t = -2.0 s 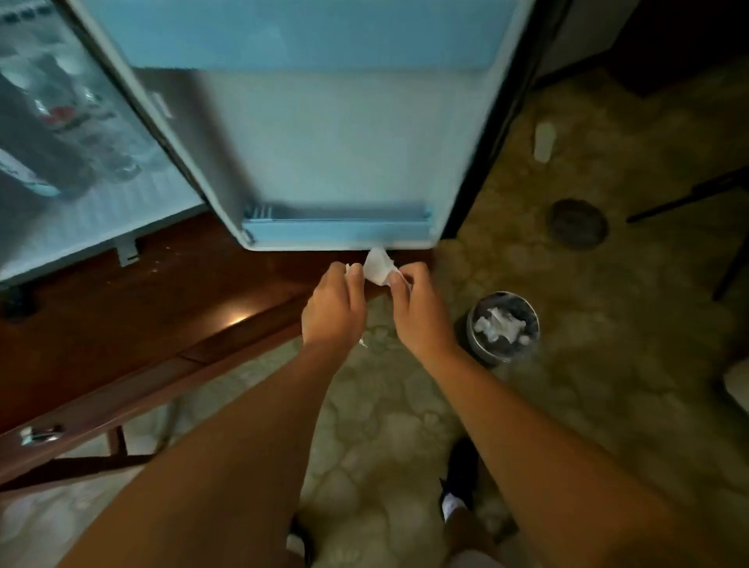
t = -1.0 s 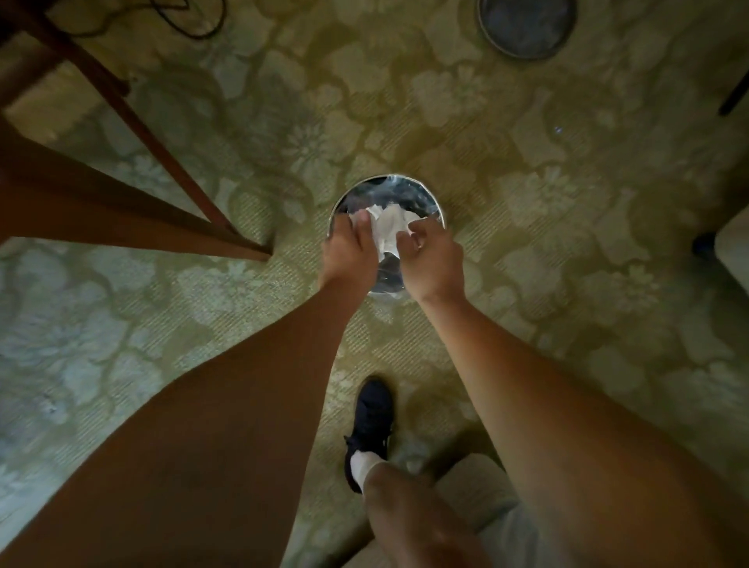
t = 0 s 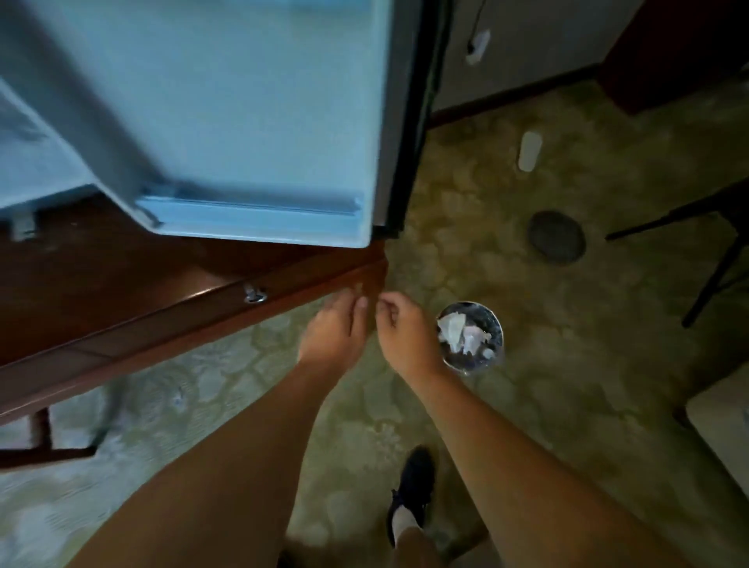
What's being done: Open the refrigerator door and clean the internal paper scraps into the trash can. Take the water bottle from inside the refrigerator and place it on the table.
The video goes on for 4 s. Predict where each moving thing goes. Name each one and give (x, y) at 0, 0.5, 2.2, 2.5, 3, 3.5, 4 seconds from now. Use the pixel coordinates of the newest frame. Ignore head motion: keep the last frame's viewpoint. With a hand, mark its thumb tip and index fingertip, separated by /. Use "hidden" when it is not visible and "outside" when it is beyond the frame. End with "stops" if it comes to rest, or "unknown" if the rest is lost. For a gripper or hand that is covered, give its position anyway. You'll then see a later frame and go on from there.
left hand: (359, 298)/(358, 303) outside outside outside outside outside outside
right hand: (376, 304)/(373, 297) outside/(16, 253) outside outside outside outside outside

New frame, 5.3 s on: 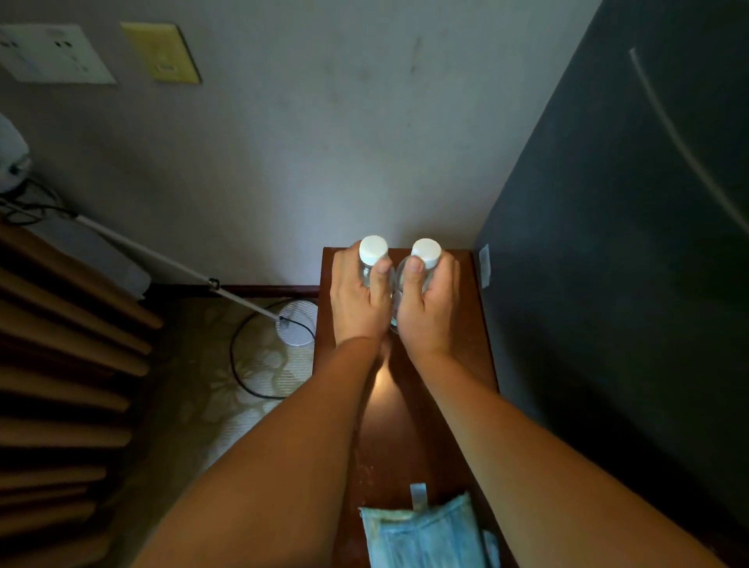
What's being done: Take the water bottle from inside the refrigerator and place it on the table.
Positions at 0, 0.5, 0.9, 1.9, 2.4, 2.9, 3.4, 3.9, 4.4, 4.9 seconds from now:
clear water bottle with white cap: (373, 276) (372, 248) (373, 248) (372, 260) stops
clear water bottle with white cap: (417, 279) (415, 241) (418, 250) (412, 258) stops
clear water bottle with white cap: outside outside outside outside outside outside outside outside outside (397, 437)
clear water bottle with white cap: outside outside outside outside outside outside outside outside outside (480, 455)
left hand: (376, 256)/(370, 252) (371, 228)/(371, 223) (379, 227)/(369, 217) (509, 456)/(476, 410) outside outside/(741, 350) outside outside outside (416, 449)/(390, 400)
right hand: (415, 258)/(419, 255) (413, 221)/(418, 217) (411, 231)/(421, 223) (565, 492)/(565, 418) outside outside outside outside outside (485, 447)/(478, 401)

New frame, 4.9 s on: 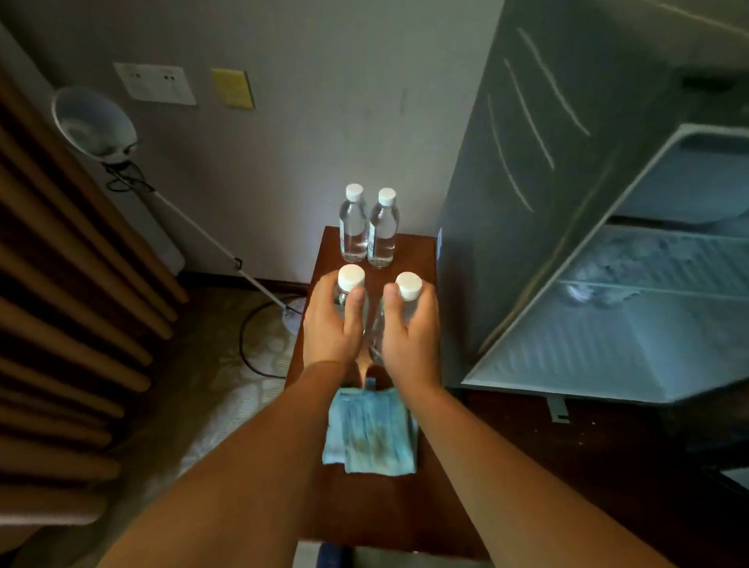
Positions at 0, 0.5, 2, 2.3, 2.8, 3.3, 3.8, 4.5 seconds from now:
clear water bottle with white cap: (350, 305) (346, 252) (349, 246) stops
clear water bottle with white cap: (398, 315) (385, 261) (382, 250) stops
clear water bottle with white cap: (612, 267) (612, 267) (612, 267) (612, 267) (612, 267) (566, 274) (629, 310) (511, 416)
clear water bottle with white cap: (651, 272) (651, 272) (651, 272) (651, 272) (651, 272) (637, 278) (674, 334) (582, 463)
left hand: (353, 283)/(347, 275) (351, 236)/(346, 224) (464, 369)/(449, 356) (617, 409)/(588, 396) (663, 309)/(624, 285) (591, 284)/(565, 280) (672, 305)/(626, 290) (549, 419)/(503, 379)
right hand: (390, 285)/(399, 281) (372, 233)/(385, 233) (496, 375)/(487, 343) (668, 408)/(651, 373) (685, 323)/(696, 306) (624, 284)/(656, 270) (676, 309)/(674, 309) (583, 439)/(591, 415)

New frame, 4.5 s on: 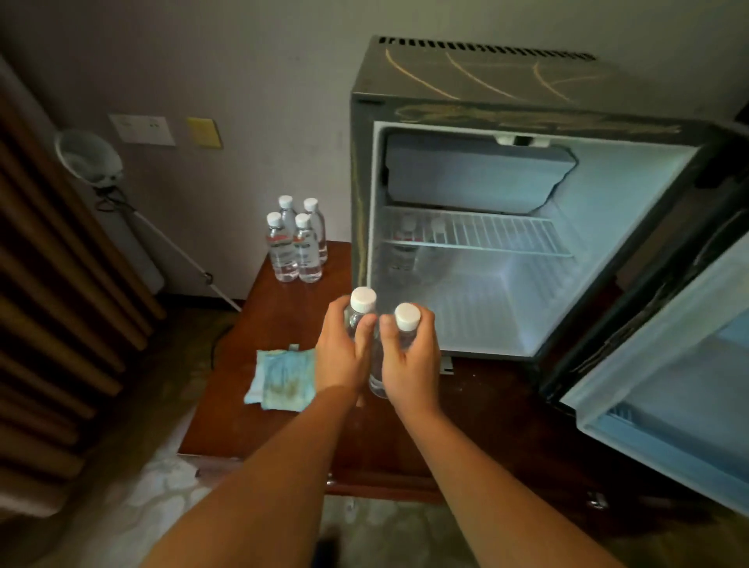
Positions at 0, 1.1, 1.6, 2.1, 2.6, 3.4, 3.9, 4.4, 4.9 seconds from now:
clear water bottle with white cap: (359, 324) (278, 267) (280, 256) stops
clear water bottle with white cap: (396, 345) (302, 265) (306, 260) stops
clear water bottle with white cap: (404, 246) (404, 246) (404, 246) (404, 246) (404, 246) (404, 246) (422, 273) (365, 324) (251, 292)
clear water bottle with white cap: (434, 247) (434, 247) (434, 247) (434, 247) (434, 247) (434, 247) (455, 281) (403, 340) (302, 297)
left hand: (366, 310)/(353, 298) (277, 252)/(270, 250) (275, 239)/(275, 241) (282, 254)/(273, 243) (371, 312)/(358, 300) (418, 257)/(389, 241) (436, 267)/(414, 252) (384, 322)/(359, 298) (264, 280)/(244, 266)
right hand: (381, 317)/(395, 309) (287, 246)/(301, 245) (290, 239)/(305, 236) (313, 260)/(324, 252) (407, 310)/(411, 299) (431, 251)/(451, 240) (451, 270)/(462, 258) (395, 326)/(406, 313) (285, 282)/(307, 272)

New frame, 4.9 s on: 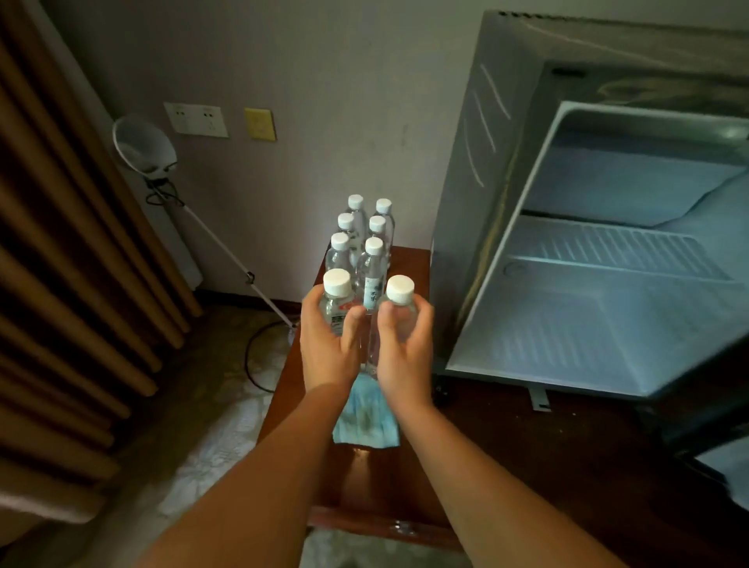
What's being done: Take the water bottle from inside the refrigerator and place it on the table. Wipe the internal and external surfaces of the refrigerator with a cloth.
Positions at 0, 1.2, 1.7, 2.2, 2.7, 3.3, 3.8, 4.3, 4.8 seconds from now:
clear water bottle with white cap: (337, 313) (338, 294) (332, 294) stops
clear water bottle with white cap: (396, 321) (371, 292) (377, 300) stops
stained blue-green cloth: (366, 416) (366, 416) (366, 416) (366, 416) (367, 405) (531, 386) outside outside outside
left hand: (360, 301)/(334, 282) (342, 282)/(331, 266) (356, 314)/(326, 301) (364, 394)/(347, 382) (345, 388)/(337, 383) (517, 329)/(523, 313) outside outside outside
right hand: (386, 305)/(401, 291) (360, 281)/(386, 279) (393, 304)/(410, 299) (402, 387)/(411, 375) (377, 382)/(389, 385) (518, 353)/(519, 345) outside outside outside

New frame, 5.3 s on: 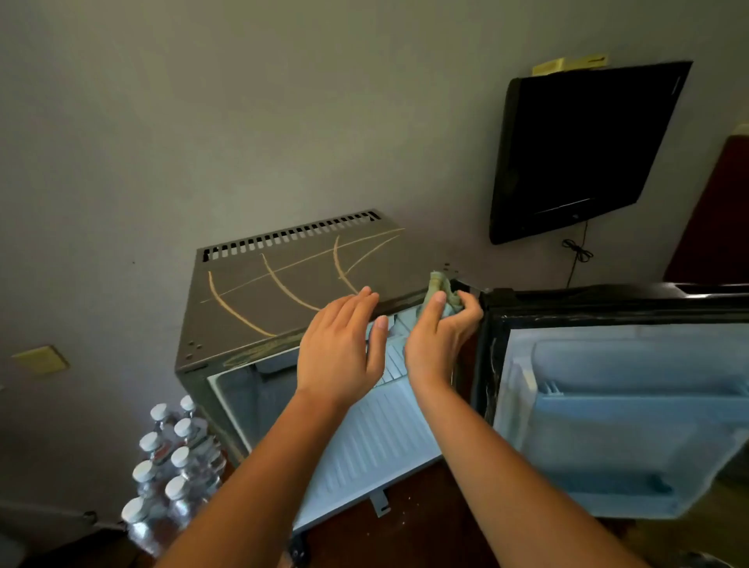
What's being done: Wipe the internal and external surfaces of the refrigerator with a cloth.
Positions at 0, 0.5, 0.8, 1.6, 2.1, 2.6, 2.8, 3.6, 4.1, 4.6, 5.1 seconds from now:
stained blue-green cloth: (441, 297) (432, 299) (398, 309) (379, 315) (314, 339) (248, 366) (229, 374) (189, 390) (177, 426) (211, 458) (227, 479)
left hand: (379, 318)/(372, 302) (373, 318)/(364, 300) (374, 317)/(364, 301) (239, 365)/(239, 340) (206, 360)/(226, 339) (193, 366)/(217, 344) (182, 374)/(212, 345) (153, 375)/(203, 345) (171, 394)/(183, 356) (195, 418)/(194, 383) (215, 393)/(186, 351)
right hand: (439, 295)/(454, 292) (421, 297)/(429, 292) (384, 311)/(397, 303) (369, 316)/(377, 310) (319, 332)/(330, 324) (265, 353)/(277, 342) (254, 359)/(262, 349) (216, 379)/(226, 366) (203, 406)/(214, 388) (226, 431)/(239, 417) (235, 452)/(251, 439)

